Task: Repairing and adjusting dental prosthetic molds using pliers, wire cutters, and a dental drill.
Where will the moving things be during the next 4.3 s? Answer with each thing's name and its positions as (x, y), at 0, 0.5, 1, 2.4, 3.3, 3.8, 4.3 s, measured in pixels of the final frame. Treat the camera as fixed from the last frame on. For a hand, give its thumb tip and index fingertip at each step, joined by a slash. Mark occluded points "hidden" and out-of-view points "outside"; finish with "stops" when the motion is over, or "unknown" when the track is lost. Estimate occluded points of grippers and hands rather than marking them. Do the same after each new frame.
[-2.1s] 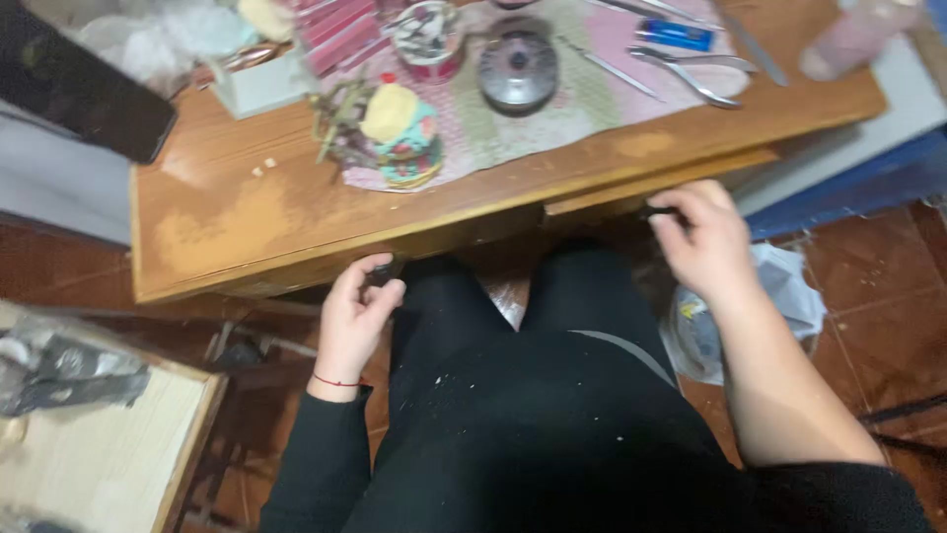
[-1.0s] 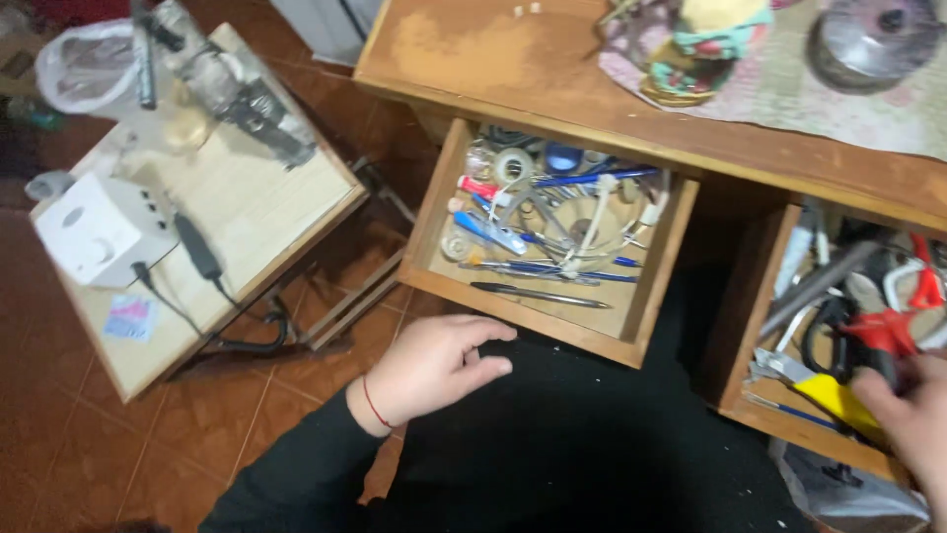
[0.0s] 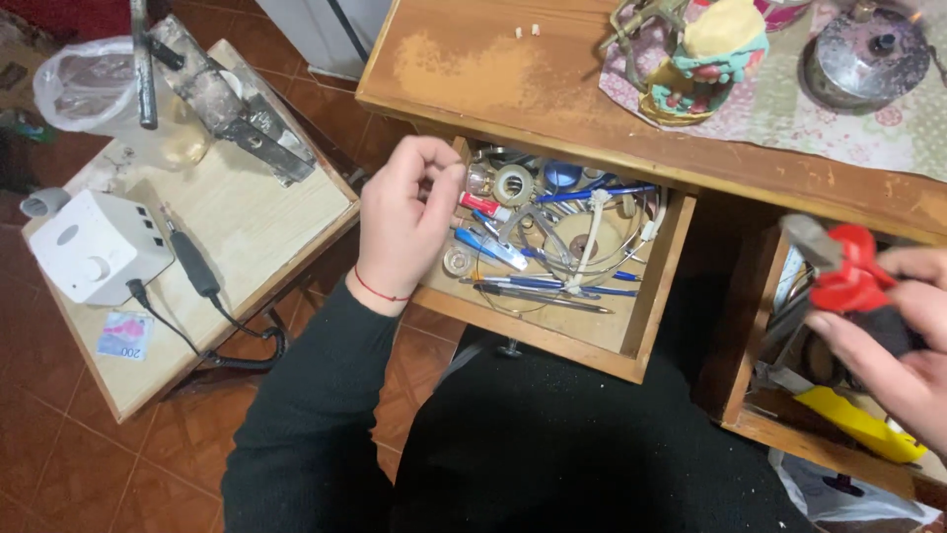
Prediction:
red and black wire cutters: (851, 278) (717, 228) (729, 132) (608, 214) (739, 132) (738, 129) (698, 149)
long curled metal wire: (481, 200) (489, 152) (608, 196) (518, 232) (609, 196) (634, 204) (598, 188)
left hand: (458, 167)/(453, 163) (413, 140)/(402, 142) (546, 174)/(543, 166) (421, 172)/(434, 178) (511, 184)/(542, 150) (561, 258)/(580, 245) (527, 187)/(557, 190)
right hand: (821, 325)/(856, 311) (699, 285)/(719, 239) (691, 209)/(690, 176) (601, 261)/(611, 227) (695, 198)/(689, 177) (710, 182)/(692, 170) (664, 209)/(657, 198)

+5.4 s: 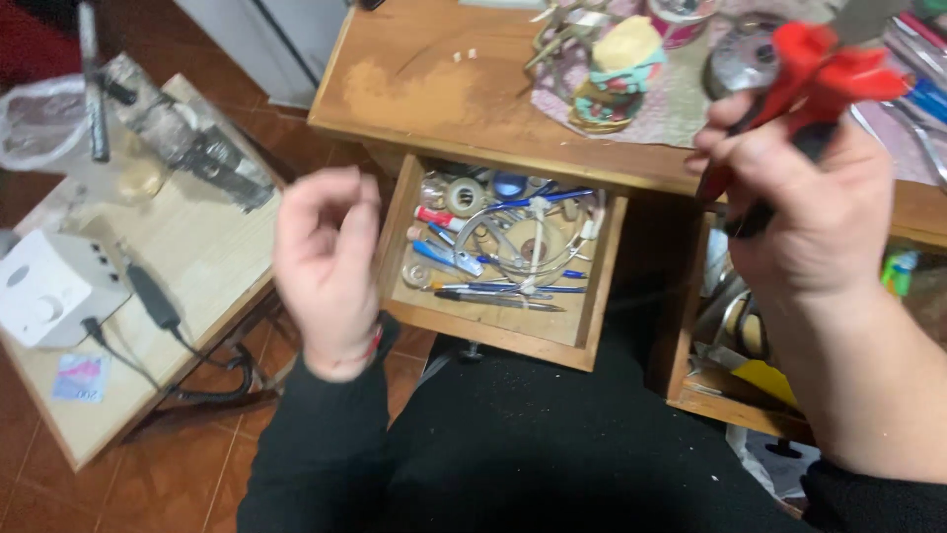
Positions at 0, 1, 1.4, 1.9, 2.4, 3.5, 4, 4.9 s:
red and black wire cutters: (814, 89) (791, 265) (792, 298) hidden hidden hidden hidden hidden
long curled metal wire: hidden (322, 164) (401, 182) (483, 201) (540, 188) (554, 210) (564, 192) (568, 188)
left hand: (368, 216)/(358, 195) (324, 185)/(375, 214) (328, 170)/(373, 195) (332, 187)/(361, 200) (493, 209)/(498, 176) (553, 206)/(528, 202) (539, 194)/(535, 198) (505, 207)/(513, 193)
right hand: (750, 139)/(749, 103) (772, 316)/(788, 286) (786, 330)/(822, 320) (635, 166)/(603, 187) (580, 144)/(569, 173) (585, 223)/(563, 215) (580, 203)/(588, 187) (619, 197)/(636, 189)

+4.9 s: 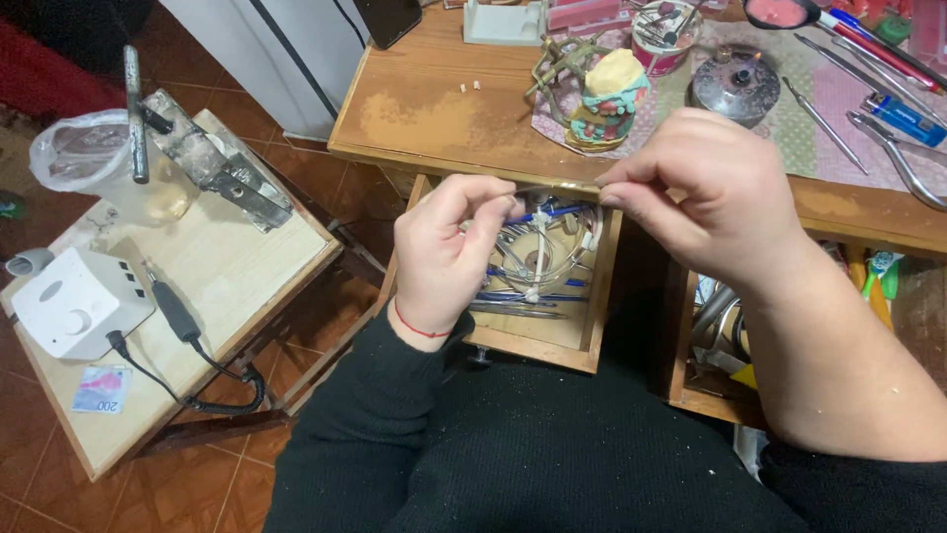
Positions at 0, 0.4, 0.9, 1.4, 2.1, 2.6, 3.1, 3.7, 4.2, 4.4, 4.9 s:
red and black wire cutters: hidden hidden hidden (802, 311) (789, 297) (621, 264) (587, 258) stops
long curled metal wire: (559, 185) (565, 206) (498, 223) (474, 171) (503, 215) (528, 220) (529, 235) stops
left hand: (503, 205)/(510, 191) (456, 183)/(409, 116) (389, 189)/(424, 188) (411, 195)/(434, 220) (474, 217)/(491, 193) (519, 242)/(534, 213) (533, 250)/(553, 226) (530, 253)/(550, 226) stops
right hand: (604, 192)/(619, 183) (585, 229)/(586, 220) (577, 233)/(551, 221) (861, 268)/(876, 251) (814, 334)/(833, 327) (654, 302)/(625, 267) (627, 300)/(583, 264) (621, 297)/(595, 279) stops

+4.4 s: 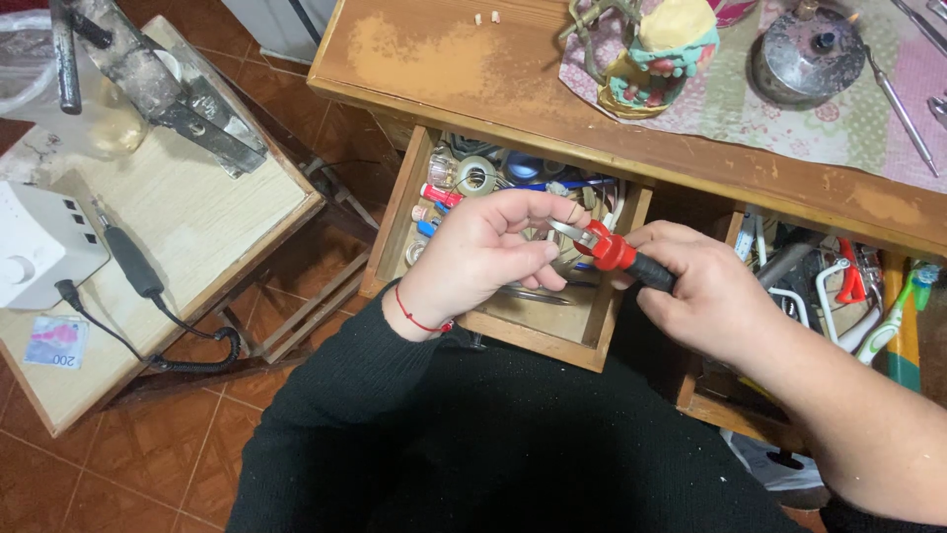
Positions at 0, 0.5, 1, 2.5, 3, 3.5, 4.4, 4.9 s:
wooden drawer with pens and tape: (509, 249) (509, 249) (509, 249) (509, 249) (499, 223) (491, 202) (553, 180) (553, 180)
wooden drawer with hand tools: (817, 329) (817, 329) (817, 329) (817, 329) (833, 356) (857, 264) (866, 258) (866, 258)
red and black wire cutters: (610, 249) (608, 251) (611, 255) (829, 313) (842, 332) hidden hidden hidden
long curled metal wire: (559, 221) (559, 223) (555, 236) (536, 250) hidden hidden hidden hidden
small steel pliers: (938, 108) (938, 108) (938, 108) (938, 108) (938, 108) (938, 108) (844, 94) (793, 87)
left hand: (553, 246)/(578, 214) (550, 248)/(575, 214) (556, 258)/(579, 225) (511, 296)/(506, 293) unknown
right hand: (648, 294)/(620, 269) (648, 295)/(618, 270) (647, 285)/(647, 239) (802, 368)/(869, 313) (788, 479)/(855, 346) (831, 279)/outside unknown

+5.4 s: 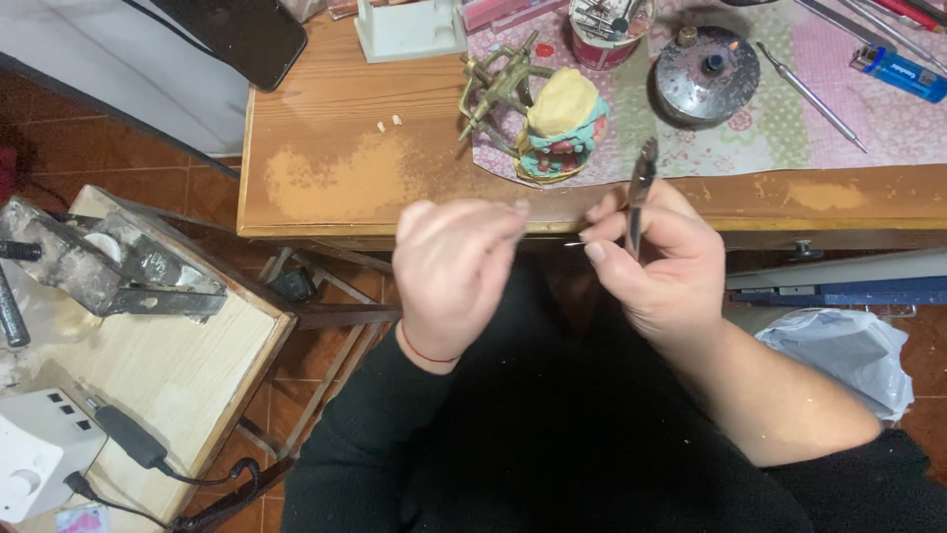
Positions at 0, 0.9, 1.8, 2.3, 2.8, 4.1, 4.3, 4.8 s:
short piece of wire: (577, 243) (543, 261) (553, 270) (564, 279) (573, 290) (566, 293) (565, 292) (560, 286)
small steel pliers: (639, 200) (567, 274) (574, 280) (585, 287) (585, 292) (583, 298) (582, 298) (577, 293)
left hand: (523, 234)/(527, 222) (536, 265)/(520, 258) (547, 273)/(530, 266) (551, 284)/(550, 272) (566, 297)/(558, 287) (554, 295)/(552, 287) stops
right hand: (590, 248)/(592, 240) (547, 284)/(544, 273) (556, 284)/(546, 277) (567, 276)/(559, 284) (554, 277)/(556, 277) (560, 299)/(565, 314) (561, 296)/(568, 317) (570, 298)/(563, 309)

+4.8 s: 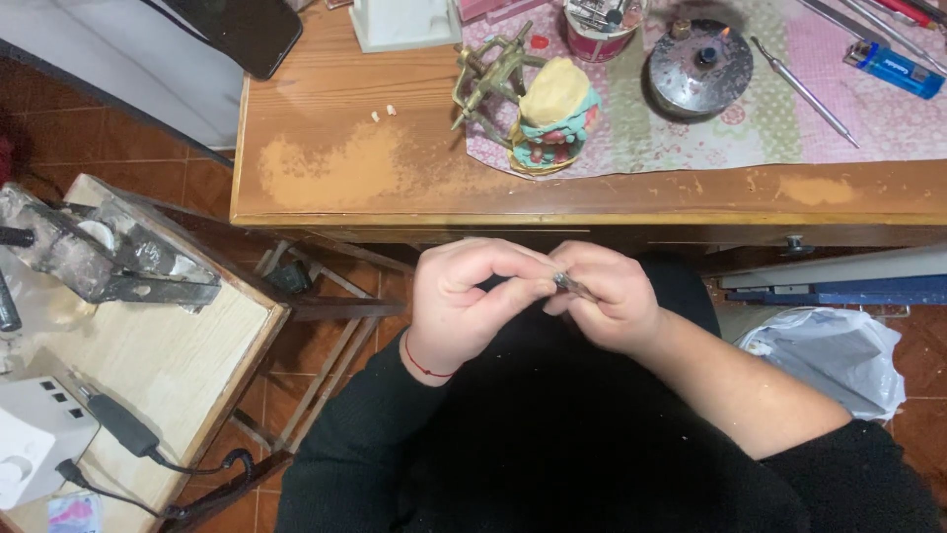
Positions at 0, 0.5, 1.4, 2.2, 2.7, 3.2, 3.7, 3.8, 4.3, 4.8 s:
short piece of wire: (556, 280) (561, 275) (552, 288) (562, 292) (565, 299) (536, 274) (508, 242) (508, 240) (517, 238) (536, 251)
small steel pliers: (574, 287) (615, 220) (572, 292) (579, 293) (583, 301) (569, 278) (558, 244) (554, 242) (562, 240) (634, 217)
left hand: (546, 284)/(544, 276) (554, 287)/(546, 274) (543, 297)/(530, 285) (550, 301)/(531, 291) (554, 308)/(537, 297) (537, 283)/(524, 274) (501, 249)/(507, 251) (498, 243)/(506, 249) (509, 238)/(513, 248) (512, 245)/(498, 240)
right hand: (567, 293)/(559, 303) (575, 285)/(567, 280) (550, 291)/(535, 281) (539, 291)/(546, 278) (541, 293)/(547, 285) (583, 270)/(583, 279) (604, 265)/(612, 257) (604, 262)/(615, 256) (609, 257)/(619, 254) (586, 257)/(583, 224)

